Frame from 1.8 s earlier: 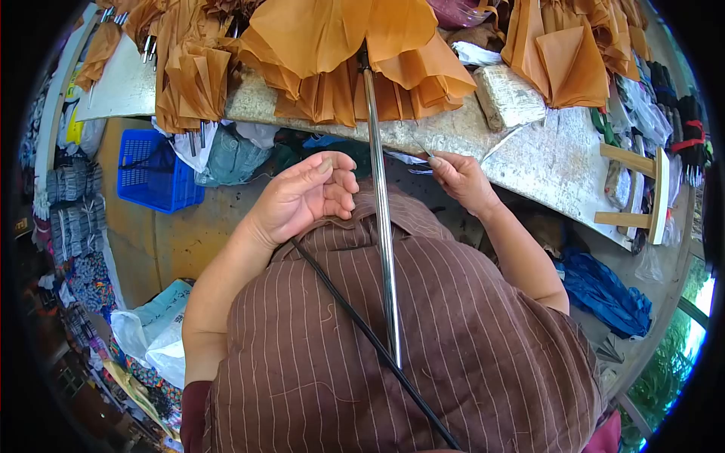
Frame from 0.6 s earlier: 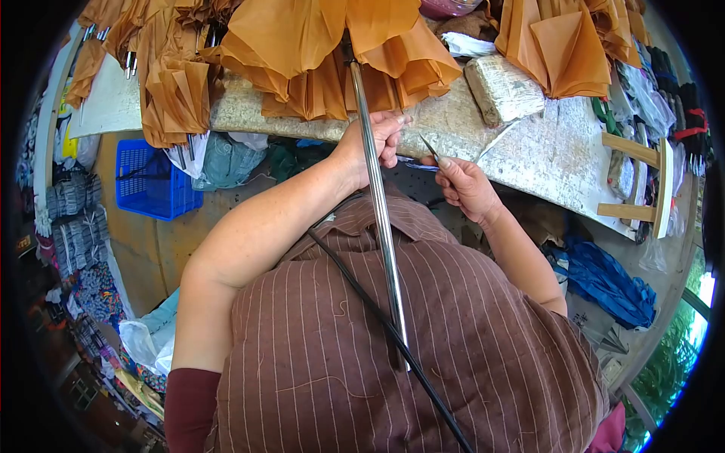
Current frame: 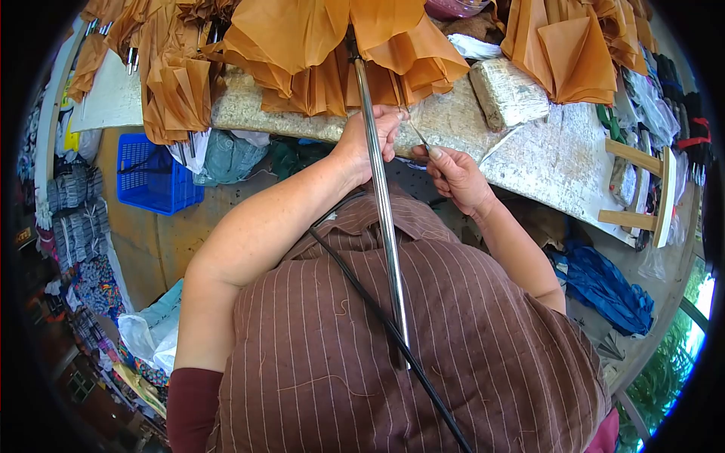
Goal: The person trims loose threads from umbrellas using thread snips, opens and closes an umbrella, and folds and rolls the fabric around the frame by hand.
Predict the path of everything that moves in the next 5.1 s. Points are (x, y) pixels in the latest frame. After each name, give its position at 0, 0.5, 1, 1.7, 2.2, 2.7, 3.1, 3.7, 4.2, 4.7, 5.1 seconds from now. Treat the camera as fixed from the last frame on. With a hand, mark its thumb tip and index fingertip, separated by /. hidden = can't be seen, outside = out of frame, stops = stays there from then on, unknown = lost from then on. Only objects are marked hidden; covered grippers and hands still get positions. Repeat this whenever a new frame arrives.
orange folding umbrella: (346, 48) (348, 45) (346, 43) (340, 45) (330, 48) (332, 50) (328, 51) (331, 49) (329, 45) (295, 10) (282, 4)
blue thread snips: (426, 144) (413, 126) (412, 124) (369, 130) (377, 123) (372, 129) (376, 125) (349, 117) (354, 143) (455, 109) (448, 123)
left hand: (403, 114)/(404, 118) (400, 110)/(398, 117) (401, 112)/(398, 118) (312, 124)/(305, 103) (303, 105)/(302, 98) (302, 109)/(302, 103) (296, 105)/(293, 101) (299, 101)/(301, 108) (286, 112)/(293, 109) (294, 83)/(353, 52) (326, 168)/(371, 127)
right hand: (434, 150)/(416, 155) (420, 133)/(402, 136) (419, 131)/(402, 137) (367, 148)/(370, 140) (370, 140)/(374, 141) (365, 135)/(355, 140) (370, 141)/(365, 140) (339, 134)/(346, 119) (350, 159)/(355, 147) (455, 125)/(465, 103) (448, 140)/(457, 119)

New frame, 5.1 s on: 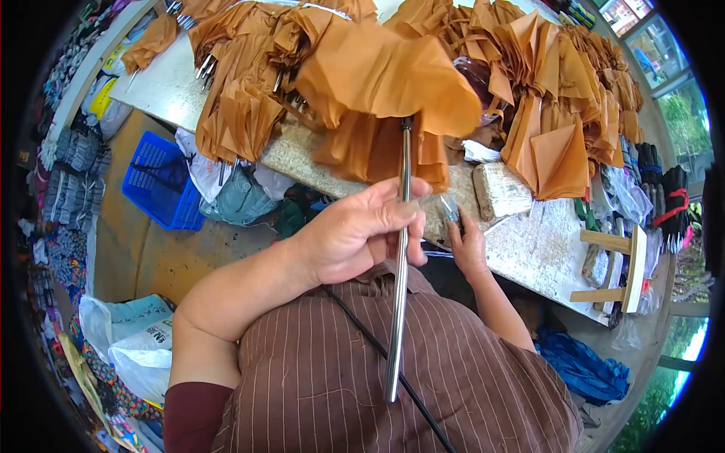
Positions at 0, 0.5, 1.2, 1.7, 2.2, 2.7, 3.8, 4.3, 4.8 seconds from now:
orange folding umbrella: (391, 100) (395, 135) (387, 139) (357, 130) (561, 116) (458, 62) (533, 47) (620, 107) (620, 107)
orange folding umbrella: (244, 116) (244, 116) (244, 116) (244, 116) (244, 116) (246, 110) (381, 67) (432, 58) (486, 42)
orange folding umbrella: (215, 125) (215, 125) (215, 125) (215, 125) (215, 125) (221, 117) (333, 72) (435, 125) (435, 125)
blue thread snips: (450, 211) (440, 218) (431, 209) (465, 210) stops
left hand: (408, 202)/(426, 190) (395, 201)/(407, 208) (361, 190)/(394, 210) (376, 193)/(399, 183) (388, 260)/(401, 263) (243, 161)/(231, 155) (355, 133)/(342, 131) (408, 143)/(395, 154) (312, 235)/(316, 236)
right hand: (450, 222)/(459, 206) (442, 228)/(446, 218) (436, 216)/(443, 205) (458, 221)/(470, 201) (611, 126)/(589, 101) (473, 92)/(491, 74) (535, 89)/(547, 77) (499, 116)/(486, 100) (535, 43)/(492, 27)

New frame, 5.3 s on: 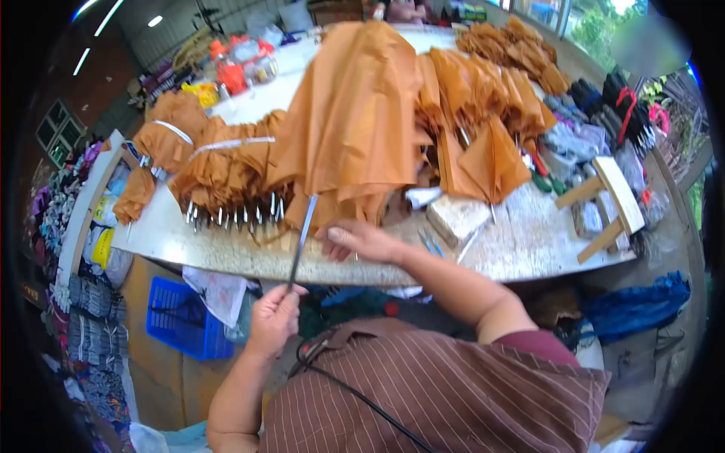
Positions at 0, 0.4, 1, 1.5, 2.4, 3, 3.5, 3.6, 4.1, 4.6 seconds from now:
orange folding umbrella: (351, 119) (384, 58) outside outside (302, 216) (322, 214) (325, 217) stops
blue thread snips: (432, 245) (432, 245) (432, 245) (432, 245) (432, 245) (422, 245) (379, 271) (378, 275) (378, 281) (373, 272)
left hand: (294, 295)/(302, 293) (320, 278)/(343, 281) (324, 288)/(350, 281) (250, 375)/(292, 386) (304, 308)/(327, 308) (320, 276)/(316, 263) (328, 264)/(325, 262) (332, 264)/(331, 268) (328, 266)/(329, 269) (322, 264)/(322, 265)
right hand: (330, 229)/(323, 238) (369, 149)/(346, 156) outside outside (306, 238)/(292, 272) (428, 253)/(425, 239) (375, 278)/(372, 276) (376, 282)/(373, 282) (378, 287)/(376, 285) (376, 282)/(370, 261)

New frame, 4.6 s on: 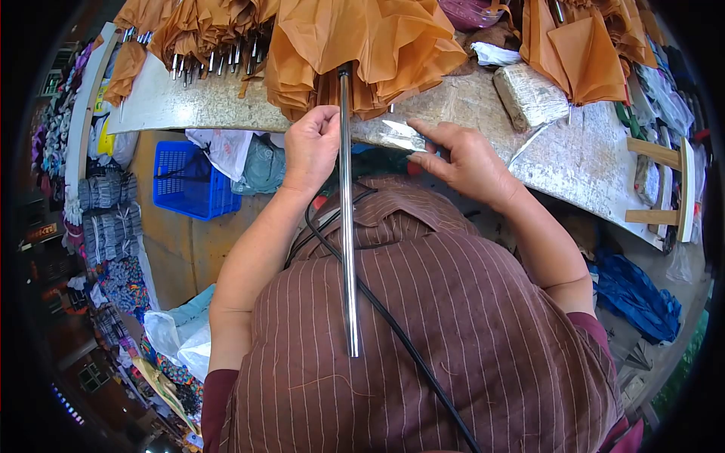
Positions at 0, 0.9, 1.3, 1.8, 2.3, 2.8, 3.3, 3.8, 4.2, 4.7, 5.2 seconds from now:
orange folding umbrella: (355, 52) (353, 55) (354, 63) (354, 63) (355, 66) (321, 44) (339, 66) stops
blue thread snips: (415, 140) (376, 152) (378, 164) (372, 144) (367, 146) (393, 127) (391, 140) (391, 116) (393, 115) (388, 107) (383, 108)
left hand: (340, 117)/(341, 118) (314, 120)/(321, 127) (309, 143)/(323, 156) (313, 166)/(335, 168) (339, 169)/(369, 153) (292, 195)/(339, 159) (312, 196)/(342, 174) (312, 196)/(343, 174) (312, 194)/(341, 177) (317, 193)/(342, 175) unknown
right hand: (420, 159)/(415, 125) (385, 167)/(384, 148) (370, 151)/(366, 161) (371, 142)/(360, 148) (370, 147)/(358, 154) (405, 136)/(388, 139) (399, 152)/(395, 148) (401, 126)/(411, 120) (407, 123)/(417, 118) (404, 116)/(418, 112) (400, 117)/(413, 109)

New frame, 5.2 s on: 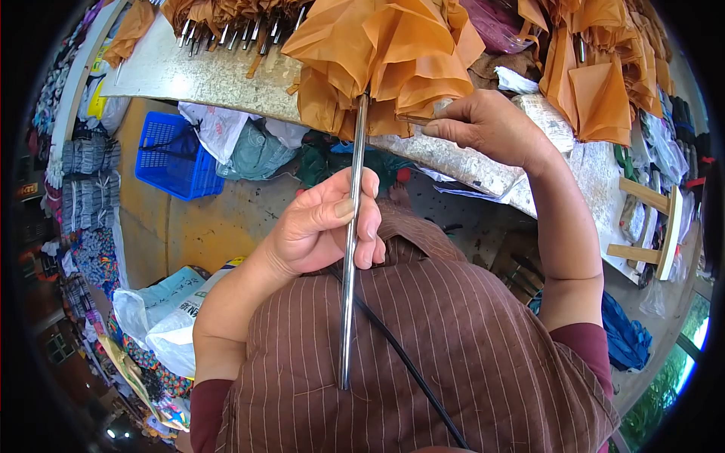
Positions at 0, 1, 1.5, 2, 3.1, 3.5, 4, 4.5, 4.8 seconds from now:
orange folding umbrella: (382, 64) (381, 65) (378, 15) (386, 68) (381, 70) (379, 70) (381, 69) (389, 38) (408, 15)
blue thread snips: (421, 120) (413, 115) (429, 161) (427, 160) (442, 129) (430, 144) (448, 95) (426, 137) (452, 128)
right hand: (432, 131)/(441, 125) (423, 125)/(432, 117) (436, 181)/(434, 162) (431, 169)/(425, 173) (440, 140)/(449, 132) (433, 155)/(442, 141) (454, 111)/(449, 104) (443, 153)/(437, 128) (450, 141)/(449, 127)

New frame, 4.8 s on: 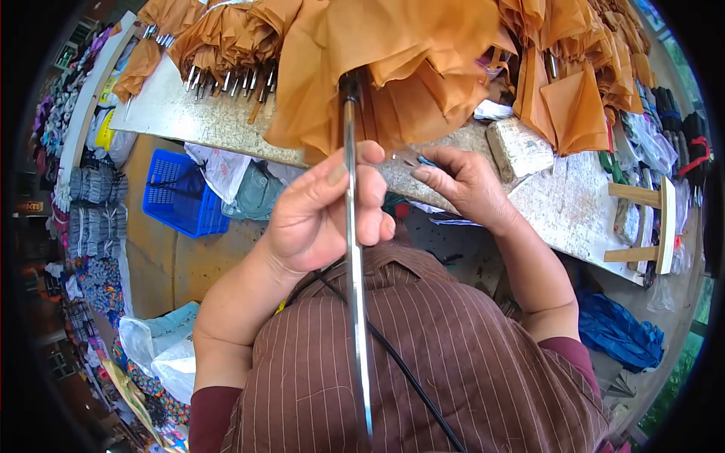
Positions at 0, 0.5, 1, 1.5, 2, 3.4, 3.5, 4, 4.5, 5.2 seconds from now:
orange folding umbrella: (374, 68) (366, 110) (364, 109) (366, 110) (359, 112) (366, 110) (365, 110) (362, 109) stops
blue thread snips: (419, 162) (398, 177) (406, 183) (401, 191) (347, 169) (347, 169) (346, 168) (338, 162) (337, 156) (357, 175)
left hand: (332, 166)/(377, 145) (348, 183)/(373, 176) (331, 139)/(350, 142) (333, 165)/(340, 182) (322, 180)/(334, 190) (315, 126)/(316, 131) (314, 128)/(318, 131) (313, 131)/(316, 130) (314, 132)/(318, 132) (316, 140)/(319, 141)
right hand: (416, 174)/(418, 161) (401, 189)/(400, 189) (408, 190)/(397, 198) (404, 199)/(398, 208) (348, 178)/(343, 184) (345, 182)/(357, 183) (343, 182)/(356, 183) (339, 178)/(347, 182) (336, 167)/(332, 169) (357, 185)/(357, 189)

